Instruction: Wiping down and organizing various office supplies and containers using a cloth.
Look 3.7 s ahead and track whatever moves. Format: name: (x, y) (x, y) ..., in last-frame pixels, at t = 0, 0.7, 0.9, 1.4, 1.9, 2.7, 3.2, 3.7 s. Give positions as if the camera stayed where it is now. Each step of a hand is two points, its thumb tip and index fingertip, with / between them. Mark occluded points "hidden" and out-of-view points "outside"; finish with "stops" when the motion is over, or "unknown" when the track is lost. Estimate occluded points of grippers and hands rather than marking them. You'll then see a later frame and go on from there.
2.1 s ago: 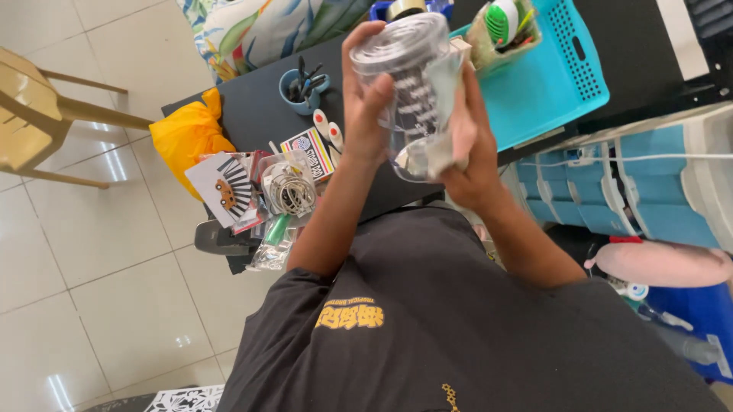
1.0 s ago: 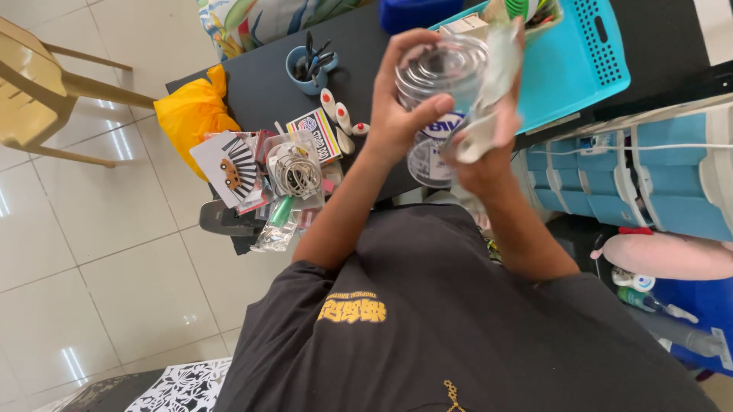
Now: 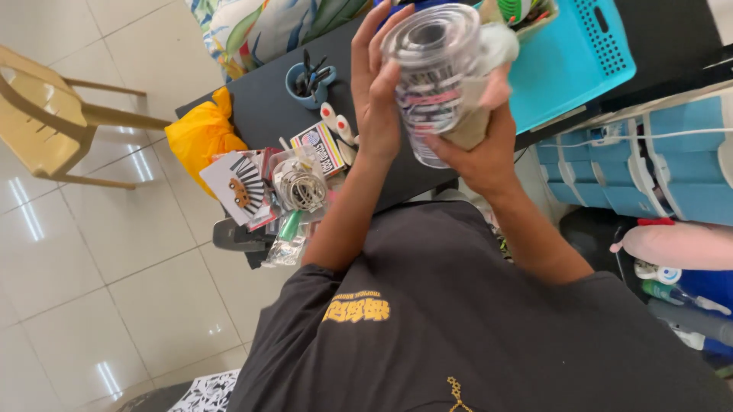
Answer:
clear cylindrical plastic jar: (435, 82) (415, 110) (438, 123) (432, 93) (434, 86) (443, 126) (422, 100) (435, 120)
crumpled pale cloth: (486, 80) (484, 119) (499, 85) (462, 160) (448, 151) (497, 90) (480, 112) (483, 68)
left hand: (398, 84)/(388, 12) (396, 107)/(392, 42) (422, 121)/(428, 56) (432, 135)/(380, 59) (433, 123)/(381, 38) (431, 114)/(426, 57) (378, 109)/(367, 42) (424, 142)/(399, 69)
right hand: (427, 138)/(469, 78) (455, 148)/(450, 99) (482, 131)/(470, 84) (498, 132)/(449, 114) (479, 114)/(443, 96) (482, 128)/(463, 95) (438, 156)/(463, 84) (486, 98)/(445, 83)

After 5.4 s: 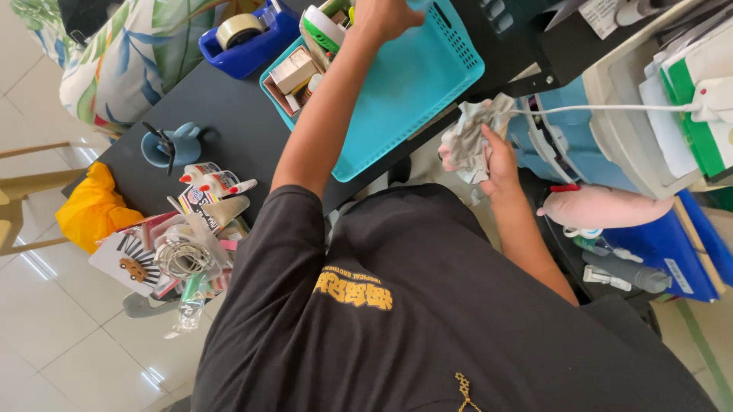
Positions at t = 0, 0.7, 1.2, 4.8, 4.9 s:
clear cylindrical plastic jar: (419, 6) outside (404, 4) hidden hidden
crumpled pale cloth: (472, 137) (465, 125) (459, 128) hidden hidden
left hand: (420, 17)/(404, 1) (402, 23)/(390, 4) unknown
right hand: (484, 125)/(482, 103) (472, 112)/(457, 109) (464, 114)/(449, 109) unknown

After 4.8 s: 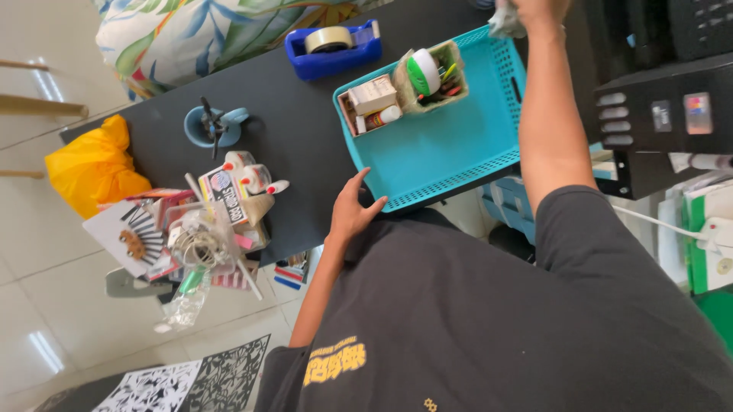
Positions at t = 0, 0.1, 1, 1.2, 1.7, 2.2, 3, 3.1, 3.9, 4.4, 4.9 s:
crumpled pale cloth: hidden hidden (281, 214) (277, 238) (292, 249) (285, 254) (284, 230) (298, 224) (326, 230) (322, 227) (329, 192)
clear plastic tub of cables: (200, 243) (200, 243) (200, 243) (200, 243) (200, 243) (200, 243) (259, 236) (272, 230) (286, 229) (290, 220) (300, 216)
green tool in clear wrapper: (190, 286) (190, 286) (190, 286) (190, 286) (190, 286) (190, 286) (212, 252) (219, 243) (220, 251) (212, 233) (208, 241)
left hand: (384, 198)/(365, 166) (384, 195)/(363, 161) (311, 243)/(297, 220) (286, 281)/(274, 261) (206, 289)/(209, 292) (217, 258)/(224, 260) (234, 296)/(231, 301) (245, 294)/(236, 300) (291, 266)/(275, 240) (291, 270)/(277, 225) (291, 278)/(272, 234)

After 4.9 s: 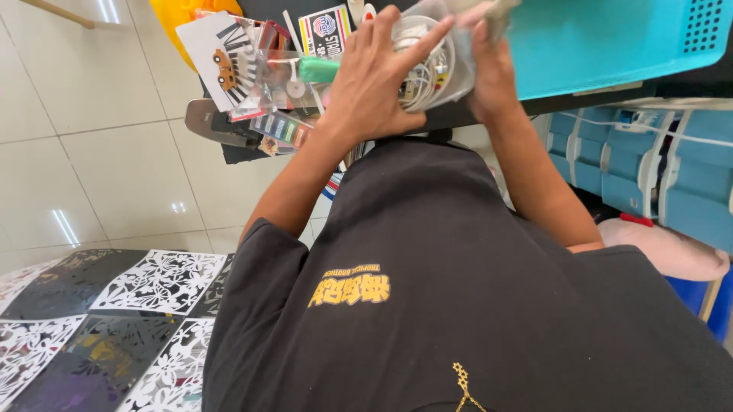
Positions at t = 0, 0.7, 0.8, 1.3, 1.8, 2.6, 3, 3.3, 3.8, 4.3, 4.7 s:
crumpled pale cloth: (488, 16) (535, 51) (525, 72) (588, 77) (512, 116) (560, 117) (563, 108) (597, 94) (553, 102) (595, 75) (580, 128)
clear plastic tub of cables: (426, 59) (463, 49) (477, 36) (513, 57) (544, 74) (515, 150) (508, 144) (525, 114) (478, 96) (506, 120) (514, 125)
green tool in clear wrapper: (314, 71) (341, 59) (361, 52) (427, 39) (448, 38) (453, 94) (461, 78) (472, 65) (490, 44) (553, 70) (574, 74)
left hand: (418, 113)/(447, 18) (458, 87)/outside (478, 67)/(471, 10) unknown
right hand: (488, 29)/(469, 21) (542, 62)/(511, 25) (515, 94)/(492, 60) (565, 94)/(543, 59) (552, 73)/(514, 46) (556, 149)/(535, 114) (547, 141)/(528, 105) (565, 122)/(545, 84) (553, 110)/(526, 86) (585, 94)/(547, 68) (570, 144)/(531, 112)

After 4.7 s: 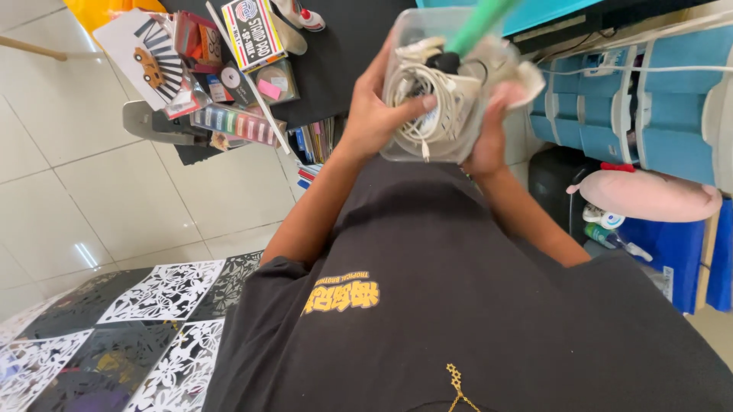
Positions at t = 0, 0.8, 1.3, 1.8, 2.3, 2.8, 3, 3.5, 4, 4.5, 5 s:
crumpled pale cloth: (515, 80) (522, 34) outside outside (509, 89) (476, 69) (484, 93) (500, 136) (487, 127) (471, 116) (455, 105)
clear plastic tub of cables: (438, 87) (415, 31) (420, 65) (415, 85) (435, 64) (450, 130) (455, 125) (473, 106) (482, 130) (457, 97) (443, 44)
green tool in clear wrapper: (483, 21) outside (486, 107) (443, 175) (488, 134) (461, 208) (475, 193) (505, 184) (534, 175) (501, 154) (524, 71)
left hand: (432, 102)/(406, 25) (374, 53)/(346, 8) (391, 59)/(380, 12) (396, 66)/(392, 27) (416, 44)/(403, 8) (439, 93)/(443, 75) (438, 81)/(441, 81) (448, 73)/(443, 77) (466, 95)/(464, 90) (435, 61)/(439, 55) (410, 13)/outside
right hand: (505, 99)/(466, 71) (484, 39)/(511, 7) outside outside/(408, 7) (512, 98)/(487, 62) (487, 77)/(459, 79) (489, 88)/(469, 91) (529, 140)/(523, 112) (550, 134)/(532, 116) (537, 109)/(509, 86) (499, 77)/(464, 49)

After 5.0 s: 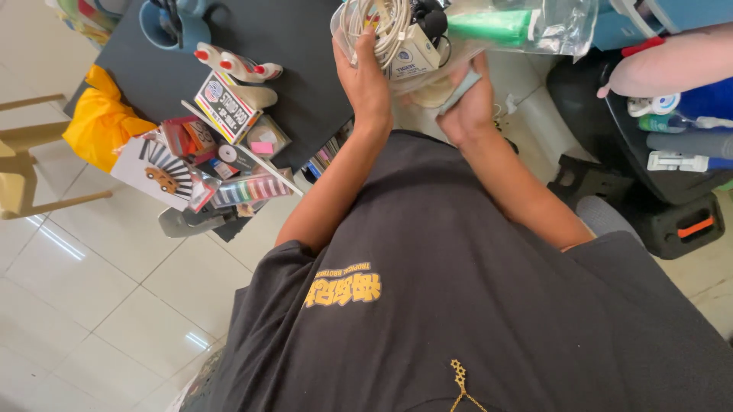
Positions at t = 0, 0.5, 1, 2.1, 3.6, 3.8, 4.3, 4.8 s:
crumpled pale cloth: (447, 89) (517, 5) outside outside hidden hidden (451, 69) (501, 5)
clear plastic tub of cables: (410, 40) (395, 47) (401, 46) (413, 41) (395, 19) (372, 8) outside outside
green tool in clear wrapper: (504, 26) (471, 6) (449, 18) (454, 39) outside outside outside outside
left hand: (365, 31)/(356, 12) (351, 42)/(347, 26) (354, 49)/(353, 32) (365, 46)/(361, 24) (336, 4)/outside outside outside outside
right hand: (481, 44)/(433, 32) (473, 17)/(479, 7) (448, 21)/outside outside outside outside outside outside

